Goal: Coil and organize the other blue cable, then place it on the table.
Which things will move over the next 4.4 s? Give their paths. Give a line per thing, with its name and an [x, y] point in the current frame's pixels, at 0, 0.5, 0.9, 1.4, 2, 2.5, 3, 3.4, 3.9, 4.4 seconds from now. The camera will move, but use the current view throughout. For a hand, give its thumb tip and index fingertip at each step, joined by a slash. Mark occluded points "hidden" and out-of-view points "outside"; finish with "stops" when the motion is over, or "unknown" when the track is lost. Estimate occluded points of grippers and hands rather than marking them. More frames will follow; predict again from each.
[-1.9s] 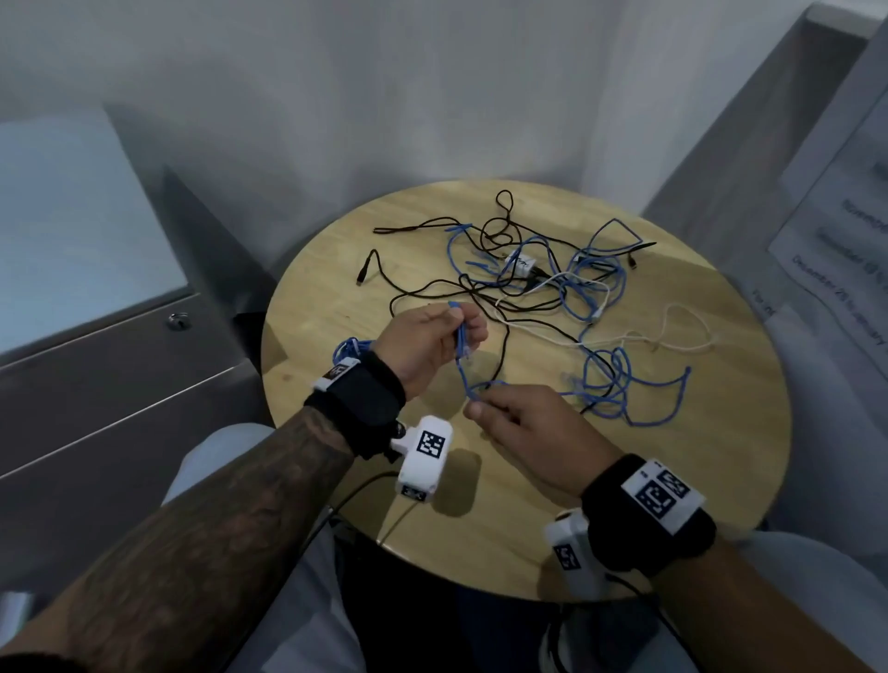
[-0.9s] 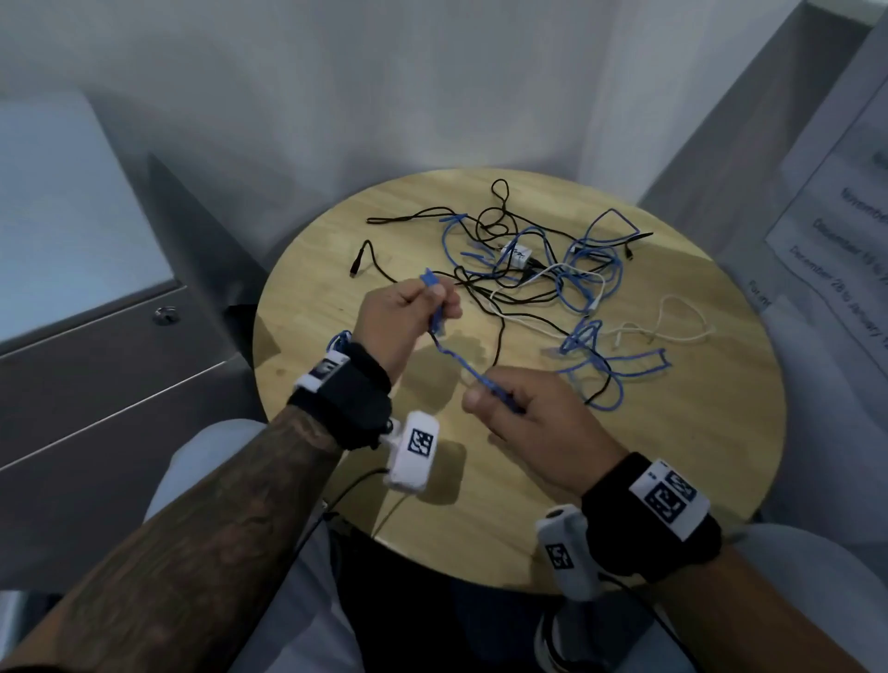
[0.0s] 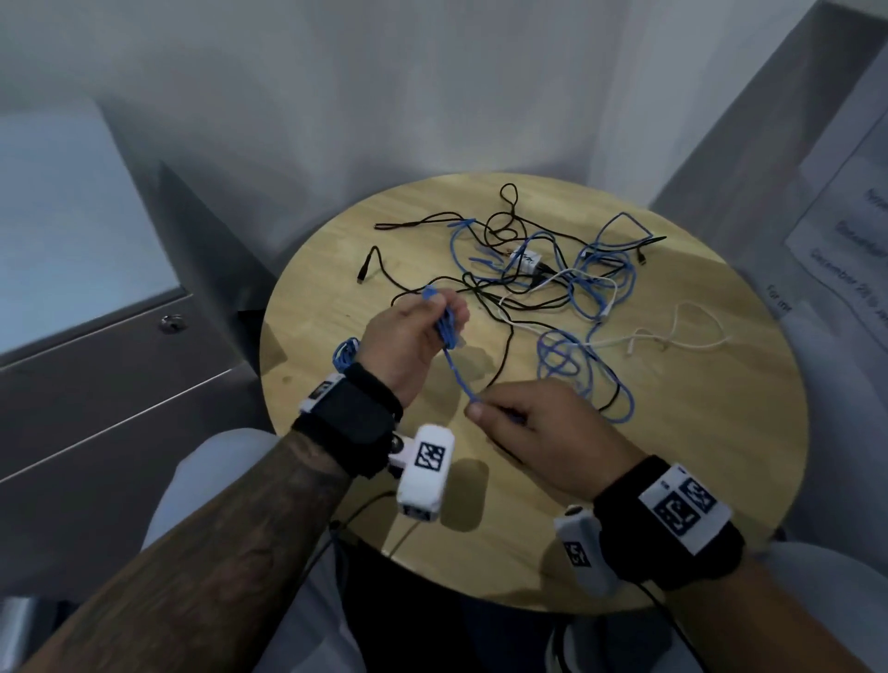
blue ethernet cable: [452, 347] [510, 360] [455, 333] [508, 361] [486, 349] [466, 330] [494, 361] [426, 315] [511, 379] [484, 355]
left hand: [439, 300]/[454, 303] [502, 346]/[520, 366] [430, 297]/[453, 294] [505, 330]/[508, 366] [473, 298]/[468, 333] [462, 319]/[478, 322] [485, 314]/[487, 358] [411, 284]/[433, 287] [509, 359]/[483, 391] [474, 308]/[460, 348]
right hand: [470, 405]/[492, 426] [545, 331]/[534, 344] [479, 399]/[488, 423] [524, 353]/[519, 373] [561, 328]/[560, 344] [486, 407]/[489, 426] [562, 336]/[559, 343] [464, 440]/[473, 447] [592, 302]/[580, 356] [533, 350]/[520, 369]

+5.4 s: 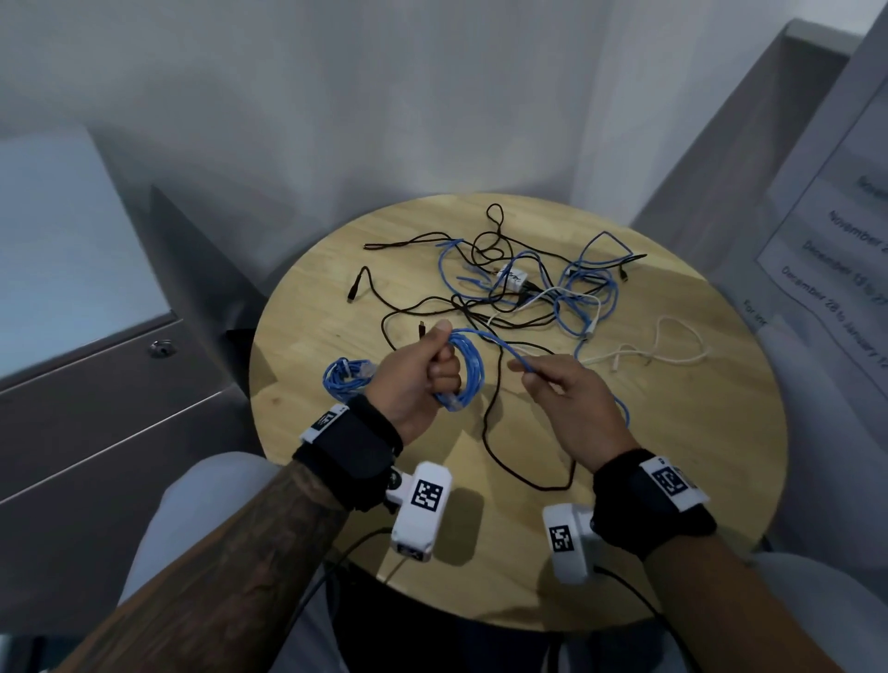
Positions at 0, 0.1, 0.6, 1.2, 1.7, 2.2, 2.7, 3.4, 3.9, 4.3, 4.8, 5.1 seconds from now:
blue ethernet cable: [468, 368] [472, 372] [487, 380] [513, 408] [497, 396] [503, 453] [472, 371] [484, 383] [501, 319] [517, 337] [509, 325] [512, 349]
left hand: [445, 325]/[440, 352] [452, 330]/[448, 358] [459, 339]/[462, 372] [507, 366]/[492, 397] [504, 375]/[513, 385] [532, 419]/[509, 433] [461, 333]/[482, 346] [479, 350]/[496, 359] [499, 278]/[519, 277] [524, 307]/[528, 308] [525, 291]/[523, 300] [530, 300]/[529, 331]
right hand: [523, 376]/[506, 365] [525, 372]/[511, 357] [503, 372]/[507, 347] [532, 358]/[525, 372] [530, 359]/[505, 357] [612, 319]/[619, 311] [519, 376]/[503, 382] [505, 372]/[506, 359] [507, 286]/[502, 291] [537, 278]/[534, 299] [551, 278]/[540, 276] [546, 287]/[527, 288]

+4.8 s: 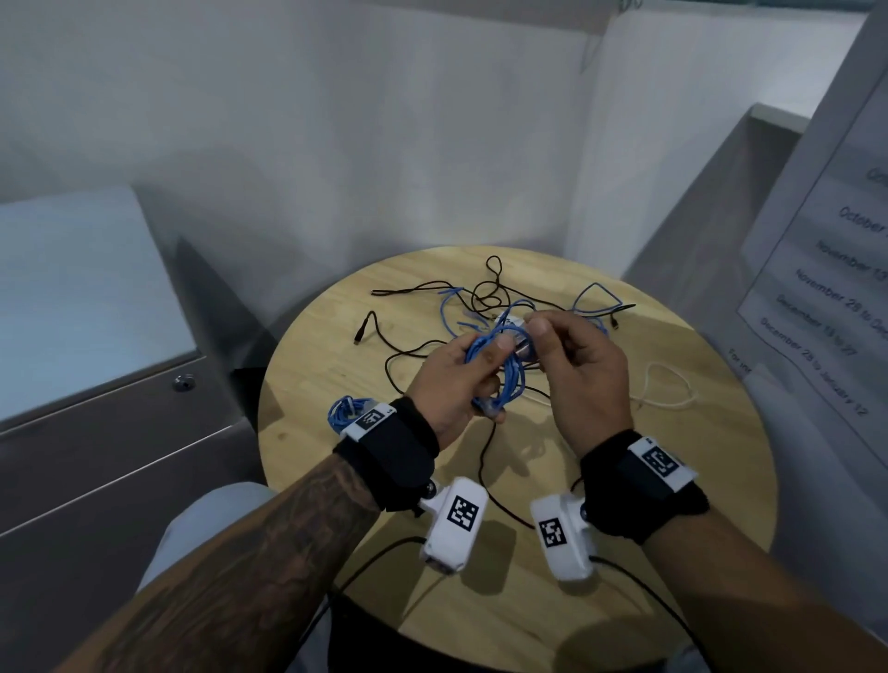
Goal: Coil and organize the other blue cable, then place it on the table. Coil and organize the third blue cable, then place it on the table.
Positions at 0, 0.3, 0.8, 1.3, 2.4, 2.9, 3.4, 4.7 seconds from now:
blue ethernet cable: [499, 366] [502, 388] [509, 380] [499, 376] [473, 359] [339, 359] [343, 367] [343, 367]
blue ethernet cable: [458, 316] [458, 316] [458, 316] [458, 316] [458, 316] [458, 316] [449, 300] [694, 216]
left hand: [514, 336]/[513, 344] [518, 344]/[519, 372] [503, 359]/[519, 362] [493, 355]/[509, 347] [452, 338]/[464, 330] [330, 357]/[326, 365] [332, 308]/[318, 303] [528, 208]/[520, 228]
right hand: [537, 325]/[528, 323] [534, 333]/[517, 334] [583, 310]/[584, 300] [524, 342]/[495, 364] [500, 339]/[509, 343] [499, 328]/[505, 330] [515, 298]/[523, 293] [625, 252]/[606, 258]

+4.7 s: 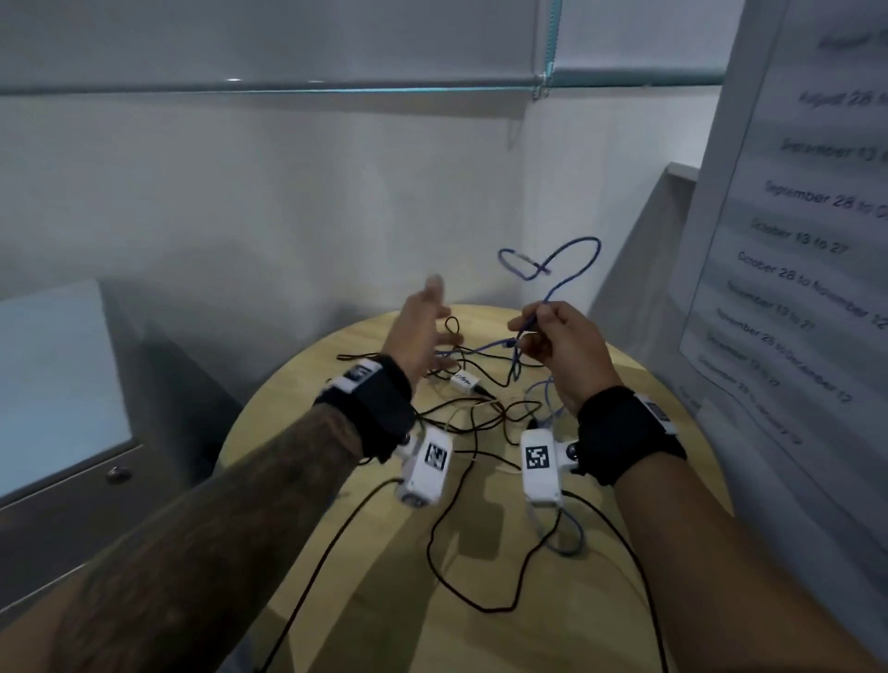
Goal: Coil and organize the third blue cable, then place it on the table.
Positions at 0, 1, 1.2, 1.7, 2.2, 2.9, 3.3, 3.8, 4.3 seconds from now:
blue ethernet cable: [547, 289] [562, 317] [549, 335] [516, 308] [512, 291] [499, 415] [398, 471] [401, 536] [372, 461]
left hand: [443, 279]/[446, 295] [527, 441]/[517, 444] [499, 389]/[502, 401] [451, 353]/[455, 365] [471, 362]/[482, 388] [406, 428]/[405, 453] [388, 414]/[402, 437] [392, 413]/[401, 411] [396, 420]/[412, 428]
right hand: [541, 310]/[523, 318] [615, 237]/[613, 239] [533, 341]/[549, 335] [572, 300]/[573, 315] [509, 324]/[512, 353] [559, 376]/[562, 390] [449, 418]/[443, 392] [417, 425]/[396, 428] [404, 449]/[407, 471]

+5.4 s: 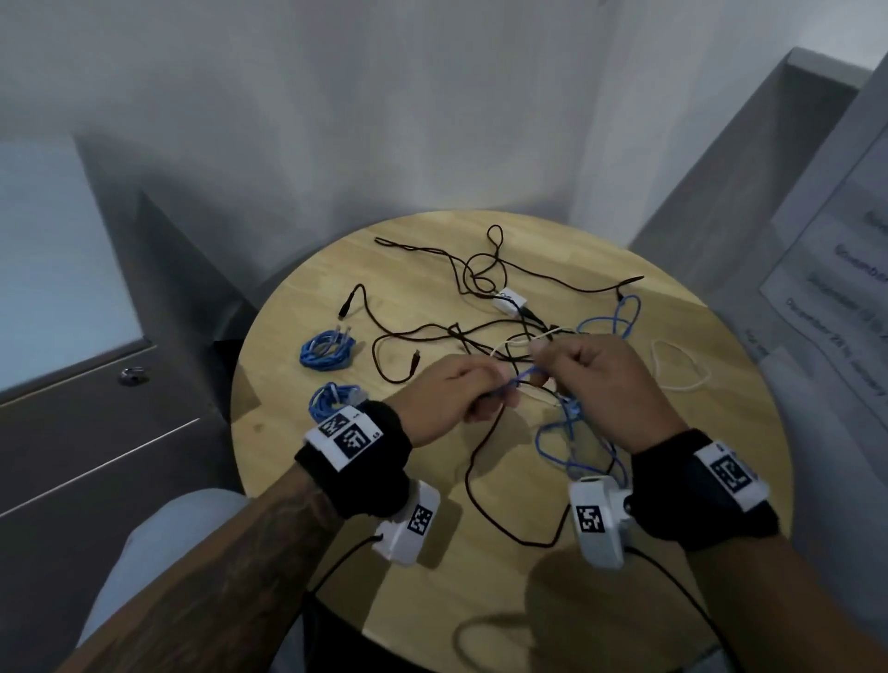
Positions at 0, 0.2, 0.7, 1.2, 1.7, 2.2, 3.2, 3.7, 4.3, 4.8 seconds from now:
blue ethernet cable: [552, 411] [558, 400] [460, 381] [524, 397] [516, 361] [451, 368] [451, 344] [480, 377] [502, 385] [489, 390]
left hand: [499, 370]/[499, 407] [463, 353]/[446, 381] [434, 321]/[448, 320] [482, 353]/[490, 372] [494, 358]/[480, 385] [432, 319]/[453, 325] [421, 296]/[441, 288] [480, 345]/[490, 355] [514, 396]/[496, 395] [470, 377]/[448, 389]
right hand: [542, 334]/[547, 380] [566, 340]/[575, 354] [475, 406]/[466, 414] [523, 372]/[513, 365] [585, 331]/[580, 333] [481, 407]/[478, 420] [475, 399]/[474, 392] [467, 442]/[482, 439] [512, 376]/[526, 409] [526, 437]/[526, 420]

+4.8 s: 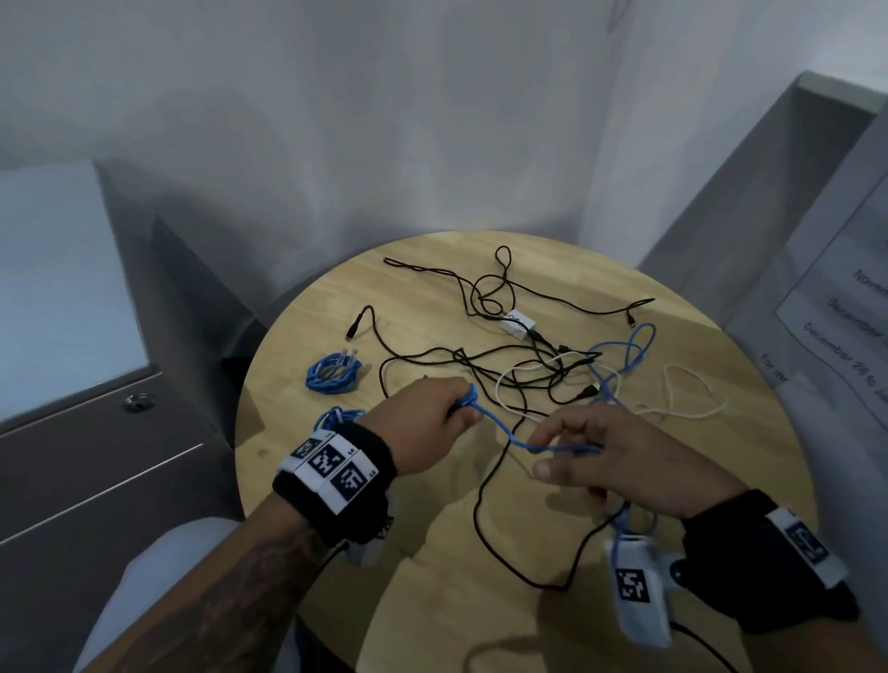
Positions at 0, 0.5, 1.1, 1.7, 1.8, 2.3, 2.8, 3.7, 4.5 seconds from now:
blue ethernet cable: [497, 420] [540, 460] [437, 430] [453, 448] [437, 425] [465, 457] [478, 453] [485, 456] [493, 442]
left hand: [478, 406]/[455, 419] [535, 475]/[529, 515] [421, 367]/[448, 378] [439, 383]/[450, 445] [404, 360]/[427, 402] [465, 430]/[463, 465] [490, 406]/[477, 455] [482, 403]/[496, 451] [481, 422]/[493, 428]
right hand: [535, 471]/[535, 453] [560, 386]/[600, 434] [469, 527]/[495, 557] [498, 458]/[477, 440] [479, 494]/[462, 490] [505, 525]/[493, 516] [553, 421]/[546, 413] [500, 456]/[482, 457] [508, 443]/[498, 445]

